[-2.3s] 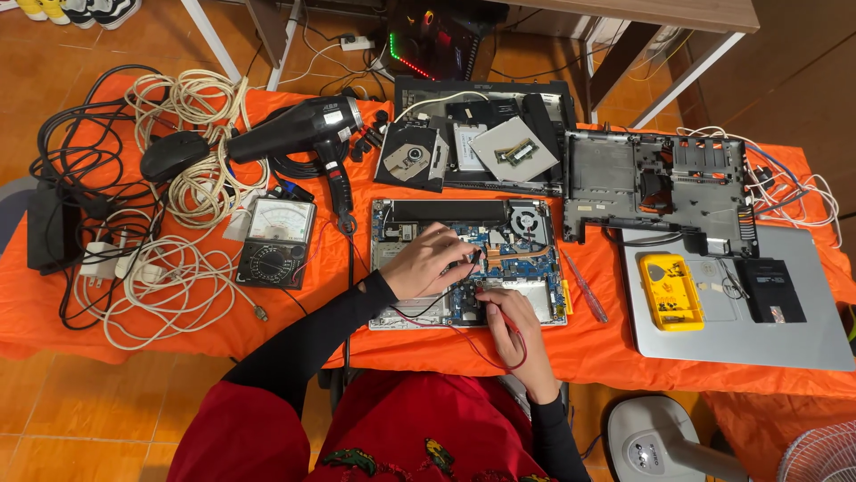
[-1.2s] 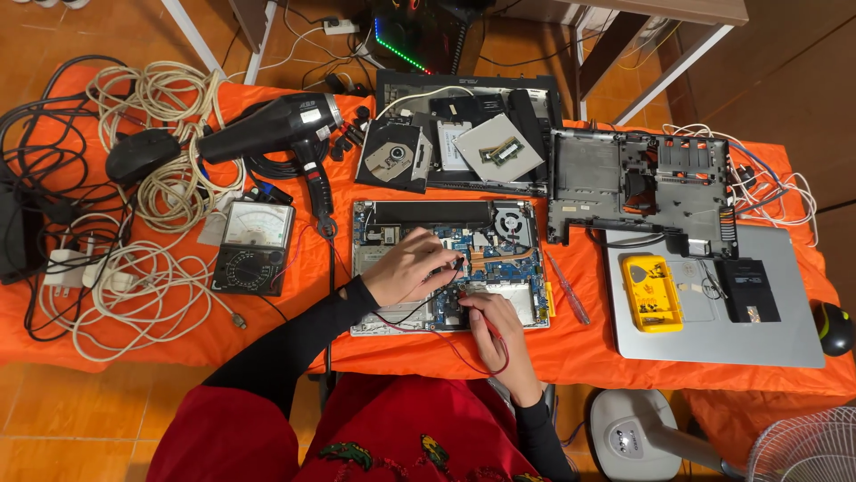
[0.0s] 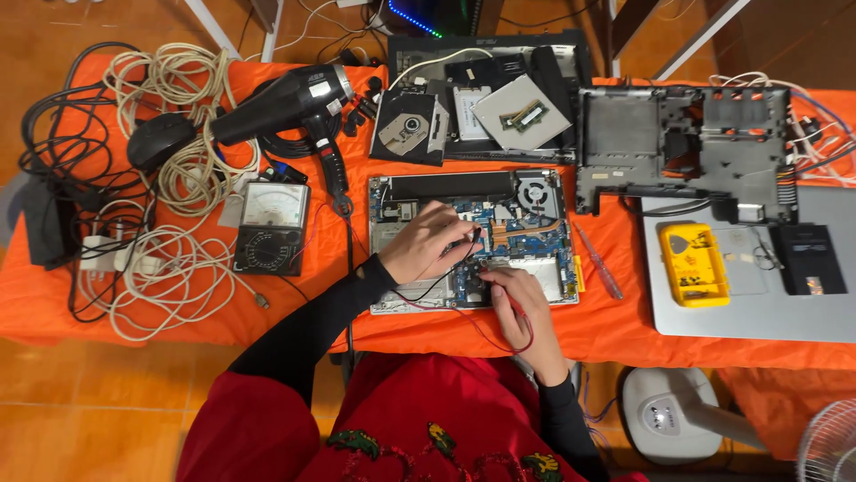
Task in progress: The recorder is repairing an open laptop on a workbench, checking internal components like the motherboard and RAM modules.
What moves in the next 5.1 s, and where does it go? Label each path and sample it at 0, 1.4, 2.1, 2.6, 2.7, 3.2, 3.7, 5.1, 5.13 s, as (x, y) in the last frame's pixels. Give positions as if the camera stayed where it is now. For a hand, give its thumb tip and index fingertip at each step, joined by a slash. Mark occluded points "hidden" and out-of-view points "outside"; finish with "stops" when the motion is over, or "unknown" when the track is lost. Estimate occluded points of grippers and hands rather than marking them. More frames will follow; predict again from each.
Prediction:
black multimeter probe: (475, 234) (470, 241) (458, 226) (466, 243) (461, 236) (474, 257) (467, 248) (471, 259) (470, 259)
left hand: (474, 249)/(473, 227) (469, 256)/(468, 234) (464, 243)/(462, 224) (465, 257)/(462, 236) (465, 255)/(463, 235) (476, 273)/(474, 251) (471, 261)/(472, 248) (472, 270)/(474, 256) (471, 271)/(473, 257)
right hand: (496, 287)/(486, 276) (491, 292)/(479, 280) (490, 293)/(479, 283) (491, 297)/(479, 286) (491, 298)/(482, 285) (514, 296)/(500, 303) (508, 295)/(494, 297) (493, 303)/(483, 300) (498, 302)/(487, 299)

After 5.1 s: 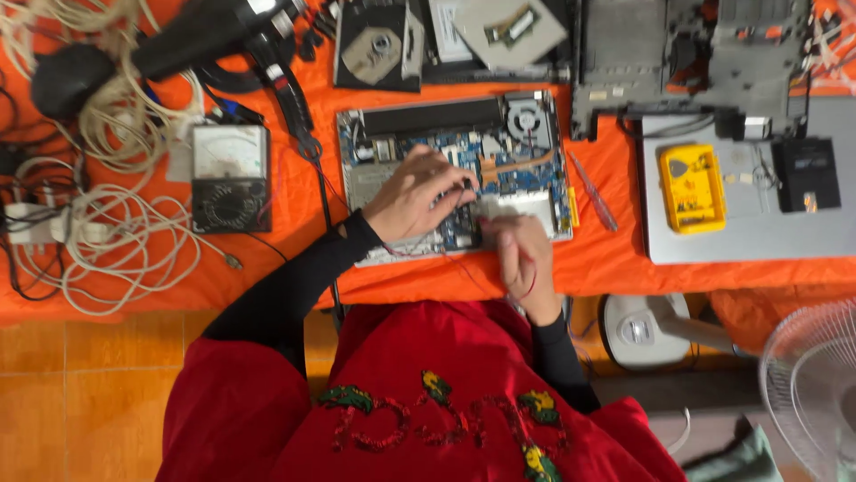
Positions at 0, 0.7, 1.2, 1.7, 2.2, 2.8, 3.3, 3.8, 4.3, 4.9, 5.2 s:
black multimeter probe: (467, 185) (463, 181) (463, 188) (462, 207) (461, 209) (459, 204) (412, 154) (343, 116) (343, 96) (329, 94) (326, 89)
red multimeter probe: (511, 238) (512, 234) (511, 240) (514, 252) (515, 249) (510, 251) (526, 220) (557, 221) (527, 99) (541, 117) (469, 142)
left hand: (468, 198)/(470, 182) (469, 195)/(470, 180) (467, 205)/(469, 189) (465, 218)/(470, 204) (462, 219)/(470, 207) (465, 216)/(470, 201) (420, 161)/(413, 146) (364, 116)/(350, 107) (348, 98)/(344, 78) (332, 97)/(328, 57) (334, 97)/(333, 83)
right hand: (499, 232)/(486, 229) (506, 221)/(491, 222) (504, 224)/(489, 224) (505, 237)/(489, 235) (506, 238)/(489, 236) (503, 236)/(486, 235) (525, 227)/(515, 219) (548, 216)/(551, 205) (517, 102)/(515, 92) (539, 118)/(535, 109) (478, 149)/(470, 141)

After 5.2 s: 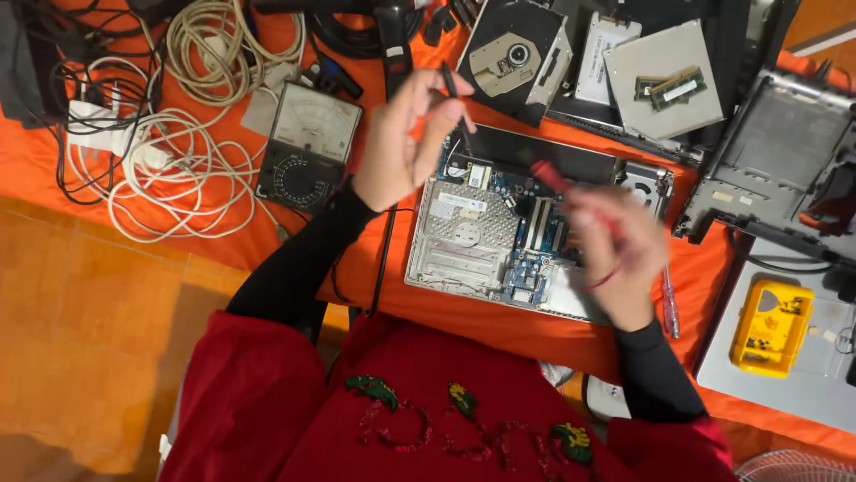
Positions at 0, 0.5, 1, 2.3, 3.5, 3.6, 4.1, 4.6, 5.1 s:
black multimeter probe: (453, 94) (481, 82) (486, 94) stops
red multimeter probe: (575, 198) (498, 209) stops
left hand: (460, 106)/(463, 89) (484, 106)/(489, 84) (484, 116)/(489, 95) stops
right hand: (581, 209)/(576, 197) (496, 226)/(497, 210) stops

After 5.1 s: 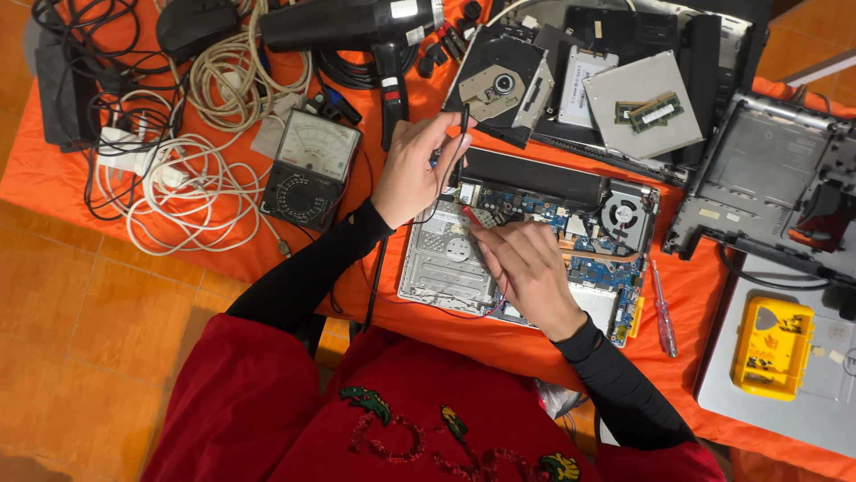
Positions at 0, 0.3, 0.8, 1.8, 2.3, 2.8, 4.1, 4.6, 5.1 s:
black multimeter probe: (464, 120) (462, 120) (470, 125) (477, 131) (477, 128) (451, 132) (456, 138) (462, 148) (459, 147)
red multimeter probe: (480, 226) (477, 225) (483, 222) (482, 219) (483, 218) (494, 226) (511, 217) stops
left hand: (468, 139)/(467, 122) (467, 138)/(465, 120) (471, 145)/(470, 125) (476, 153)/(477, 132) (474, 150)/(471, 127) (451, 137)/(459, 119) (461, 143)/(459, 138) (467, 156)/(464, 143) (464, 152)/(467, 149)
right hand: (482, 246)/(476, 228) (482, 245)/(476, 229) (485, 241)/(482, 227) (490, 237)/(484, 223) (488, 238)/(484, 226) (495, 238)/(491, 222) (499, 228)/(504, 208) (502, 225)/(507, 197) (502, 230)/(497, 207)

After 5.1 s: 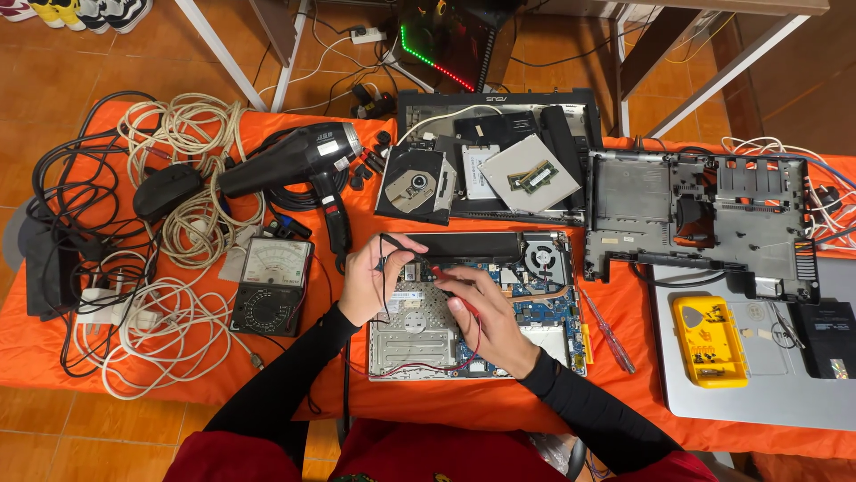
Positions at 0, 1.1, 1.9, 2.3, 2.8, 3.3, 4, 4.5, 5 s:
black multimeter probe: (401, 246) (399, 250) (402, 252) (402, 252) (402, 250) (399, 251) (386, 231) (392, 229) (385, 225)
red multimeter probe: (453, 289) (454, 290) (454, 291) (455, 292) (456, 291) (456, 299) (459, 300) (448, 309) (451, 303)
left hand: (406, 249)/(408, 247) (406, 251)/(405, 250) (409, 253)/(409, 252) (409, 253)/(408, 253) (409, 253)/(409, 252) (406, 252)/(410, 253) (396, 236)/(399, 222) (399, 238)/(402, 216) (394, 232)/(398, 225)
right hand: (449, 302)/(441, 284) (452, 299)/(442, 287) (450, 304)/(441, 292) (449, 304)/(441, 292) (450, 303)/(443, 292) (450, 304)/(443, 293) (452, 308)/(446, 289) (443, 320)/(434, 304) (449, 312)/(442, 297)

